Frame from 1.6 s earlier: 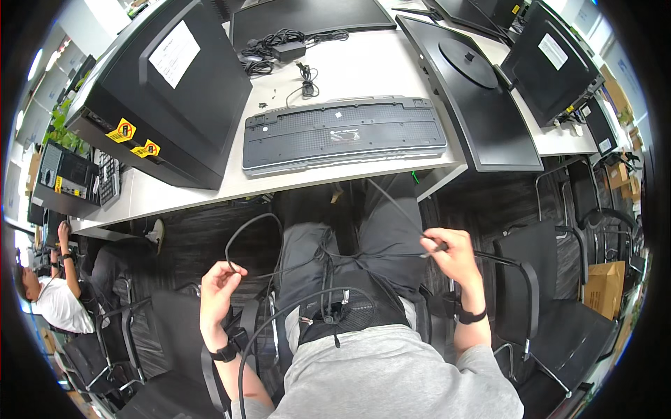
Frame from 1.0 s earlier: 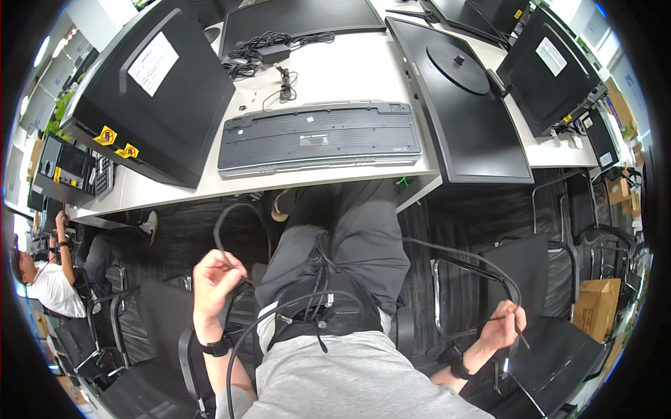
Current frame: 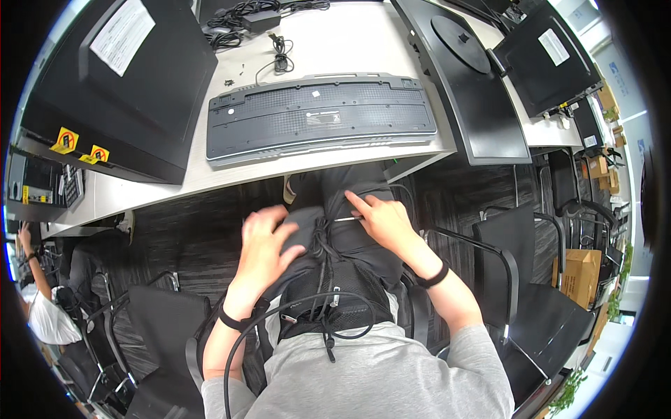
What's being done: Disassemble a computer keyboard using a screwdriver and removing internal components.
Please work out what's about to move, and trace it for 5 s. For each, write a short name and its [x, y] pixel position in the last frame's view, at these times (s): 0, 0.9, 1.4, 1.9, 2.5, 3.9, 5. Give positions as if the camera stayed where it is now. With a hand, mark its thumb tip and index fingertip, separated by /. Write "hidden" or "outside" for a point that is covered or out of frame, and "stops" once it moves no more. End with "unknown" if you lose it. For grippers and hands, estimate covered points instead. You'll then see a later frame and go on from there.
black-handled screwdriver: [356, 218] [393, 212] [308, 178] [310, 157] [263, 235] [299, 141] [288, 139]
long black cable: [333, 246] [302, 246] [278, 247] [291, 236] stops
left hand: [296, 250]/[294, 224] [269, 251]/[266, 239] [228, 261]/[227, 249] [161, 245]/[160, 237] unknown
right hand: [357, 214]/[349, 193] [380, 213]/[387, 195] [301, 188]/[297, 168] [309, 169]/[308, 154] [251, 263]/[254, 247] [301, 147]/[286, 142] [278, 146]/[279, 136]

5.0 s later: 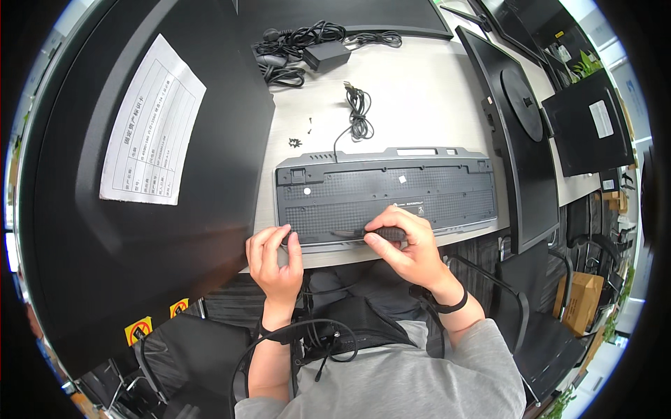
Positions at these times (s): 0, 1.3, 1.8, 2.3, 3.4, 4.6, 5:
black-handled screwdriver: [375, 234] [351, 228] [329, 223] [327, 220] [315, 221] [310, 232] [307, 231]
left hand: [292, 234]/[287, 227] [335, 244]/[331, 217] [325, 235]/[320, 212] [322, 231]/[323, 215] stops
right hand: [365, 240]/[366, 229] [342, 232]/[353, 224] [328, 237]/[332, 224] [327, 234]/[338, 221] [345, 240]/[340, 229] [342, 238]/[332, 236] [342, 238]/[331, 234]

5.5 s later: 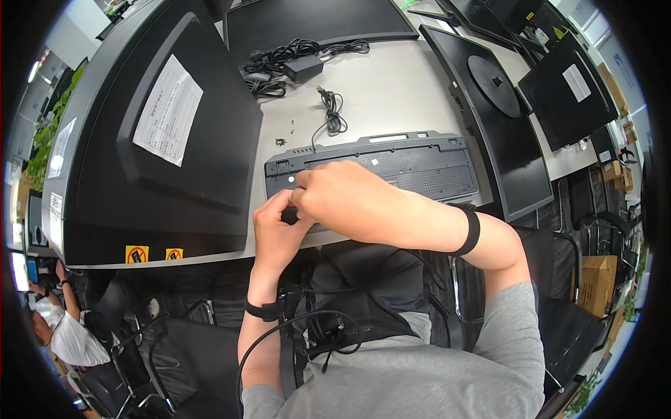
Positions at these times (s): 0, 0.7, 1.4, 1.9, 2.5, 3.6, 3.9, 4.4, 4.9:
black-handled screwdriver: [292, 207] [293, 199] [363, 174] [377, 193] [383, 204] [385, 205] [408, 202] [380, 195] [378, 197]
left hand: [311, 212]/[304, 201] [309, 211]/[304, 199] [313, 215]/[311, 213] [304, 204]/[298, 205] [261, 154]/[256, 157] [273, 172]/[266, 157] [316, 208]/[311, 193] [343, 216]/[342, 205] [344, 216]/[343, 205]
right hand: [327, 210]/[312, 202] [323, 207]/[309, 201] [382, 182]/[374, 167] [387, 199]/[384, 186] [388, 210]/[385, 198] [393, 211]/[391, 197] [407, 210]/[413, 195] [372, 198]/[380, 187] [372, 203]/[379, 188]

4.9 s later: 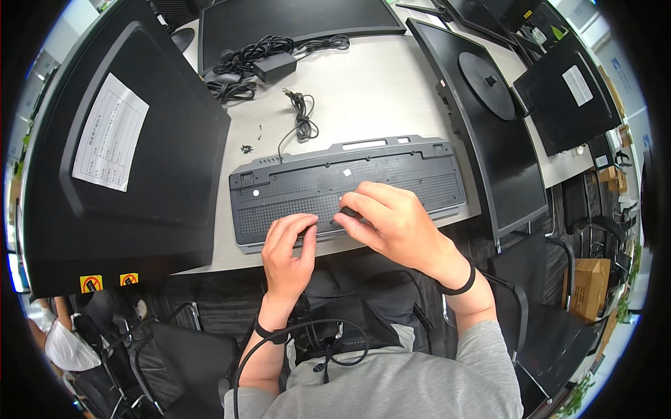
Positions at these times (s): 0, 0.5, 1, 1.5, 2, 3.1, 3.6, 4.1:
black-handled screwdriver: [346, 214] [340, 221] [350, 201] [344, 210] [345, 210] [327, 220] [322, 214] [319, 214]
left hand: [314, 230]/[313, 219] [345, 227]/[344, 200] [354, 215]/[350, 204] [353, 217]/[350, 207] [352, 218]/[351, 198] [336, 225]/[337, 213] [331, 225]/[332, 210] [324, 220]/[321, 202]
right hand: [340, 221]/[347, 204] [337, 227]/[335, 212] [347, 208]/[348, 198] [348, 218]/[346, 207] [351, 216]/[351, 203] [355, 234]/[330, 219] [340, 228]/[339, 216] [328, 228]/[327, 212]

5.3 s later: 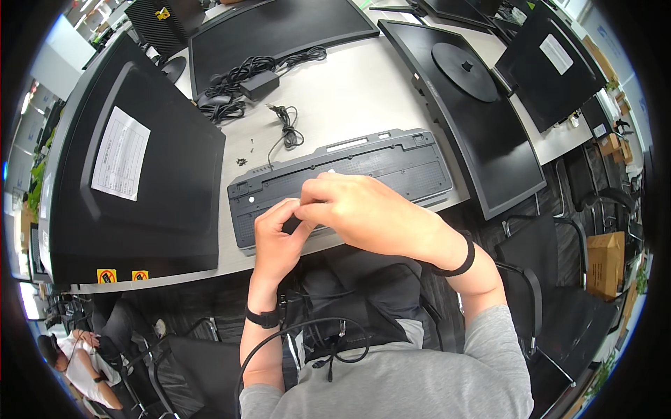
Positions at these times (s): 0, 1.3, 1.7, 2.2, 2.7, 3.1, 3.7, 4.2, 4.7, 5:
black-handled screwdriver: [301, 213] [302, 214] [312, 213] [358, 192] [379, 197] [390, 199] [399, 207] [404, 210] [410, 191] [387, 185]
left hand: [316, 219]/[311, 205] [319, 216]/[314, 202] [320, 225]/[318, 214] [321, 220]/[318, 218] [235, 173]/[235, 173] [229, 169]/[227, 164] [225, 172]/[228, 163] [221, 171]/[224, 159] [339, 225]/[335, 223] [356, 205]/[356, 195]
right hand: [323, 220]/[308, 208] [319, 216]/[319, 207] [334, 220]/[330, 213] [374, 198]/[371, 189] [394, 202]/[394, 196] [402, 204]/[401, 197] [408, 210]/[407, 204] [405, 215]/[404, 207] [404, 198]/[410, 177] [380, 194]/[385, 174]

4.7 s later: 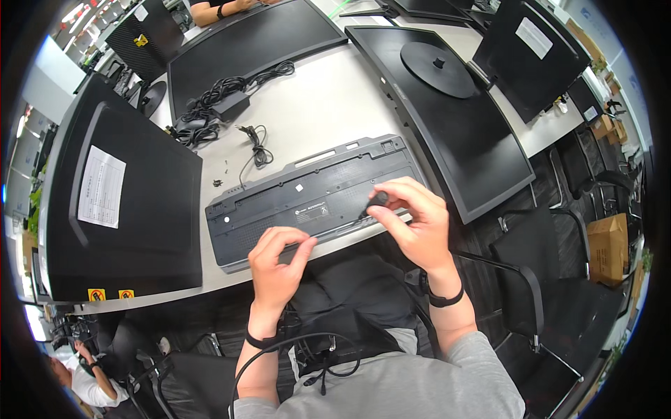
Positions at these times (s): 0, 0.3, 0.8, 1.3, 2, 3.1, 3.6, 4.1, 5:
black-handled screwdriver: [375, 202] [351, 198] [344, 201] [348, 206] [331, 211] [338, 207] [329, 206] stops
left hand: [310, 240]/[305, 239] [325, 219]/[325, 209] [339, 214]/[338, 200] [341, 217]/[342, 205] [337, 215]/[339, 204] [344, 213]/[343, 199] stops
right hand: [370, 209]/[373, 188] [345, 207]/[348, 187] [341, 211]/[342, 191] [340, 217]/[342, 197] [333, 214]/[324, 198] [350, 213]/[343, 202] [348, 210]/[336, 199] [345, 209]/[340, 198] [344, 213]/[340, 203]

